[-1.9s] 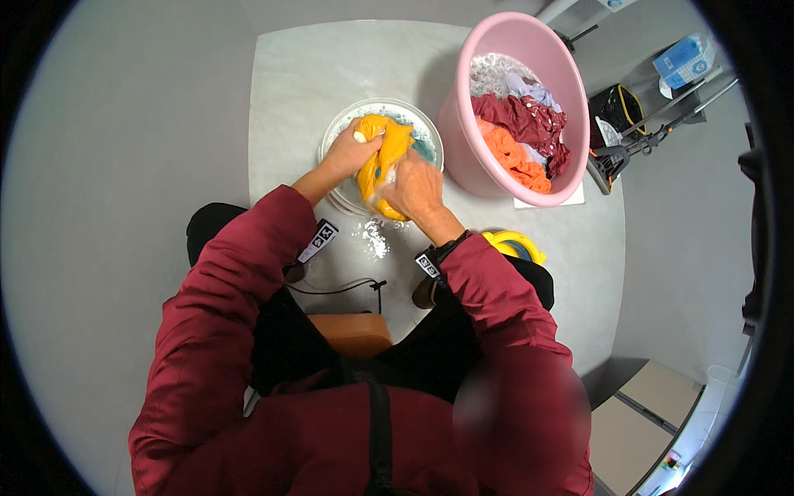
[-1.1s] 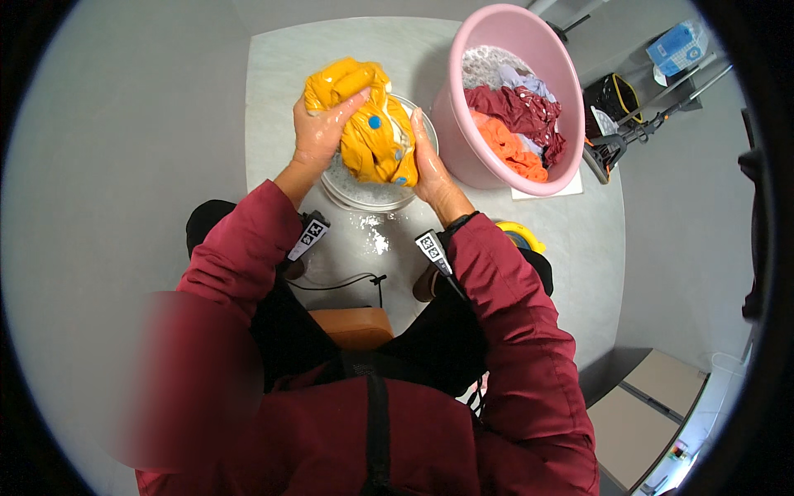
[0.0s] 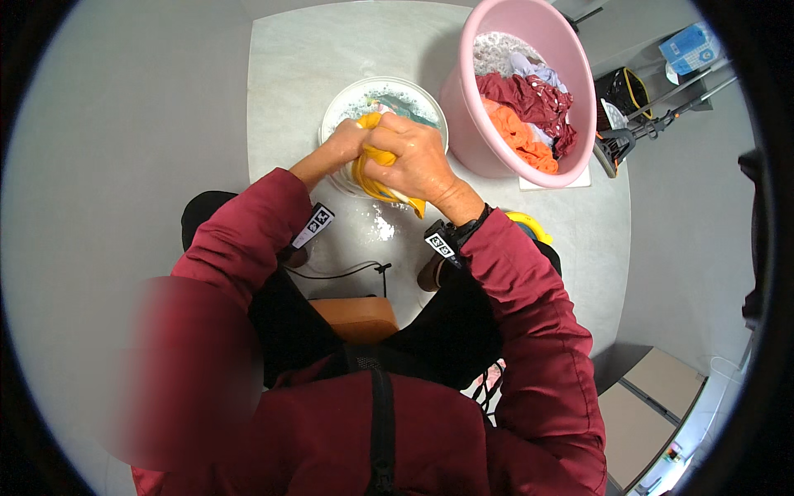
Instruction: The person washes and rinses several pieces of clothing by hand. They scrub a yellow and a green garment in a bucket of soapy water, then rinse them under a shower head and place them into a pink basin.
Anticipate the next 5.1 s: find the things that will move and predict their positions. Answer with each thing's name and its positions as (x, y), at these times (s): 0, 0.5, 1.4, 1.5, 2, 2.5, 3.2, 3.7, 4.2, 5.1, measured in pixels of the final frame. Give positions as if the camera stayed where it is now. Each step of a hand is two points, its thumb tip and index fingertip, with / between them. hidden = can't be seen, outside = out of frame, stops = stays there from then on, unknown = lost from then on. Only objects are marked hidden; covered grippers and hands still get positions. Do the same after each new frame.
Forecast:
yellow garment: (376, 164) (400, 120) (381, 165) (379, 167) (497, 132) (584, 267) hidden hidden hidden hidden
green garment with cream patch: (403, 109) (403, 109) (403, 109) (403, 109) (403, 109) (403, 109) (403, 109) (403, 109) (385, 138) (371, 129)
left hand: (386, 128)/(376, 132) (353, 67)/(355, 86) (394, 143)/(397, 138) (393, 142)/(395, 133) (354, 93)/(358, 106) (327, 137)/(329, 143) (357, 133)/(361, 137) (353, 131)/(356, 135) (356, 123)/(361, 133) (342, 117)/(350, 129)
right hand: (372, 156)/(376, 146) (440, 93)/(424, 93) (362, 186)/(363, 173) (366, 183)/(364, 172) (553, 108)/(550, 103) (619, 249)/(622, 247) (532, 176)/(528, 154) (391, 165)/(392, 124) (394, 110)/(390, 111) (376, 156)/(390, 107)

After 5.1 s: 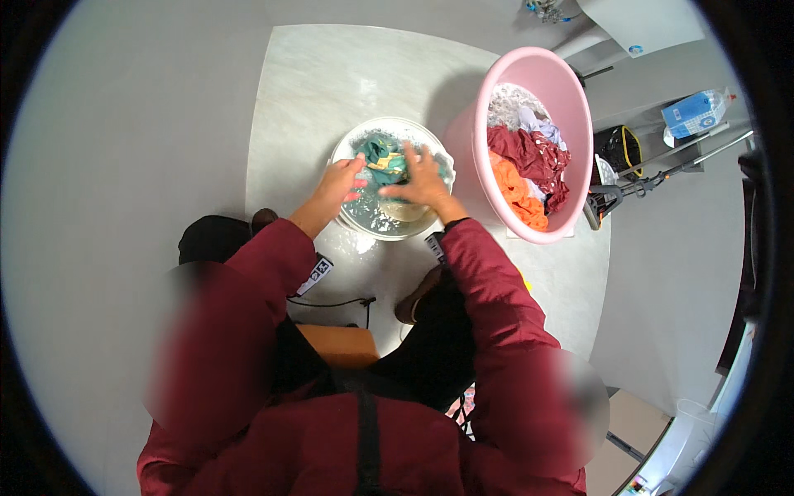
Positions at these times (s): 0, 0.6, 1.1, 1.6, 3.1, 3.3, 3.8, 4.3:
green garment with cream patch: (385, 167) (379, 182) (400, 161) (397, 178) (397, 166) (386, 167) (371, 170) (383, 139)
left hand: (362, 154)/(365, 165) (358, 142)/(355, 165) (366, 132)/(385, 138) (414, 212)/(402, 170) (383, 132)/(400, 131) (400, 157)/(398, 143) (391, 147)/(397, 145) (405, 138)/(397, 116)
right hand: (386, 195)/(406, 148) (402, 174)/(394, 164) (441, 183)/(435, 153) (428, 170)/(399, 176) (412, 197)/(399, 178) (388, 200)/(403, 179) (385, 196)/(401, 155) (459, 138)/(417, 138)

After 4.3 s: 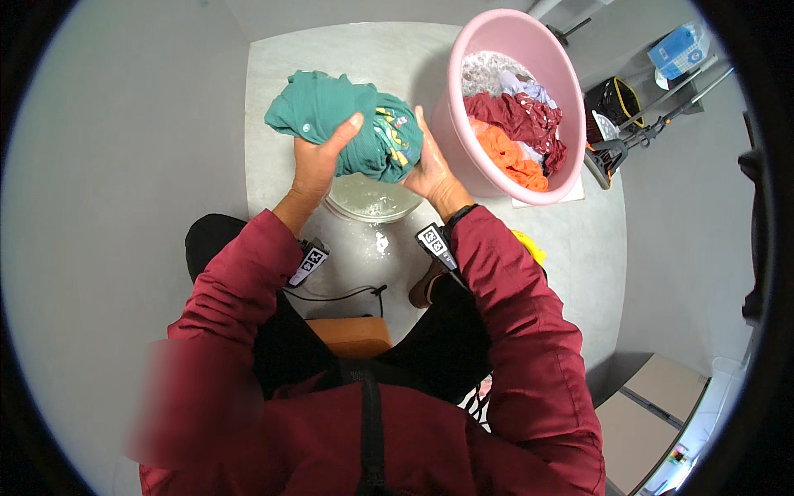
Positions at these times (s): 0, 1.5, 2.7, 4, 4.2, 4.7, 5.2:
green garment with cream patch: (347, 124) (367, 180) (354, 140) (573, 182) (633, 273) (536, 293) (536, 293)
left hand: (354, 115)/(347, 98) (339, 122)/(358, 126) (362, 119)/(359, 105) (355, 141)/(365, 152) (327, 152)/(326, 155) (310, 159)/(306, 159) (337, 182)/(331, 181)
right hand: (419, 107)/(381, 117) (390, 135)/(368, 140) (406, 123)/(381, 132) (636, 149)/(623, 144) (679, 251)/(669, 245) (541, 284)/(540, 282) (543, 202)/(530, 191)

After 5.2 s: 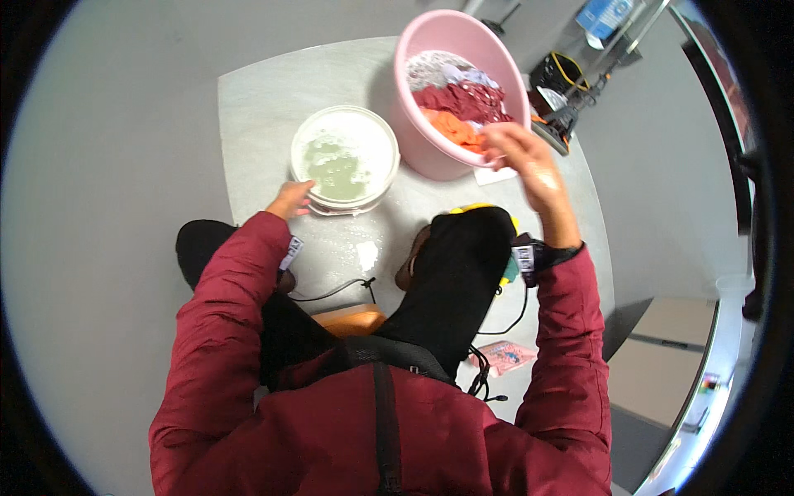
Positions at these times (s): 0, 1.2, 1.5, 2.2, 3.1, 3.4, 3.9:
red and white plastic bucket: (345, 160) (338, 169) (336, 161) (345, 155) (339, 155) (318, 166) (272, 109)
left hand: (313, 182)/(307, 185) (311, 182)/(313, 196) (299, 155)/(306, 169) (321, 120)/(322, 134) (293, 188)/(301, 197) (262, 170)/(264, 180) (256, 65)/(256, 72)
right hand: (491, 144)/(480, 139) (373, 175)/(372, 186) (372, 154)/(374, 169) (349, 148)/(360, 123) (355, 130)/(369, 115) (350, 144)/(361, 139) (341, 118)/(335, 116)

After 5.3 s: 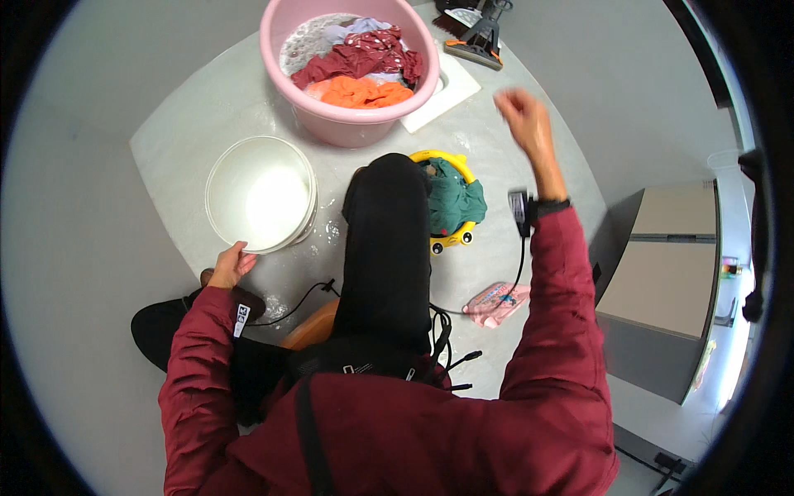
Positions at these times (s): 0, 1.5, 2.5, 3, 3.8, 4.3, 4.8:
yellow garment: hidden (471, 187) (295, 199) (280, 239) stops
green garment with cream patch: (453, 198) (525, 131) (289, 104) (282, 197) stops
red and white plastic bucket: (261, 195) (292, 203) (271, 203) (277, 195) stops
small teal and blue cloth: hidden hidden hidden hidden (436, 201) (442, 173) (263, 152)
left hand: (245, 243)/(246, 247) (256, 244)/(257, 246) (266, 233)/(267, 233) (254, 238)/(257, 242) (238, 260)/(240, 260) (242, 252)/(242, 254) (249, 243)/(253, 247)
right hand: (497, 100)/(501, 101) (555, 137)/(545, 128) (281, 98)/(289, 92) (455, 77)/(451, 83) (416, 212)/(427, 200) (446, 174)/(450, 175) (277, 163)/(272, 138)

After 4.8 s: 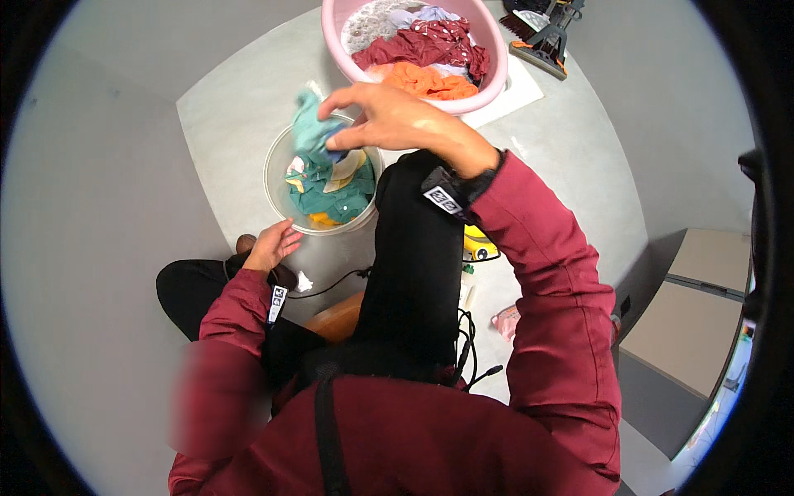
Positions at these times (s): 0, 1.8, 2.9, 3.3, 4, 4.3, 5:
red and white plastic bucket: (323, 177) (319, 175) (266, 101) (226, 76) stops
small teal and blue cloth: (316, 131) (281, 154) (281, 154) (281, 154) hidden hidden hidden
detergent bottle with green cap: (466, 293) (526, 292) hidden hidden (534, 281) (534, 281) hidden
left hand: (289, 219)/(292, 223) (282, 219)/(285, 223) (247, 148)/(246, 149) (231, 125)/(237, 129) (162, 237)/(176, 250) (101, 212)/(116, 217) (92, 280)/(110, 275)
right hand: (331, 145)/(327, 118) (539, 306)/(549, 303) (424, 178)/(422, 148) (447, 181)/(447, 153) (519, 365)/(505, 362) (585, 304)/(579, 293) unknown

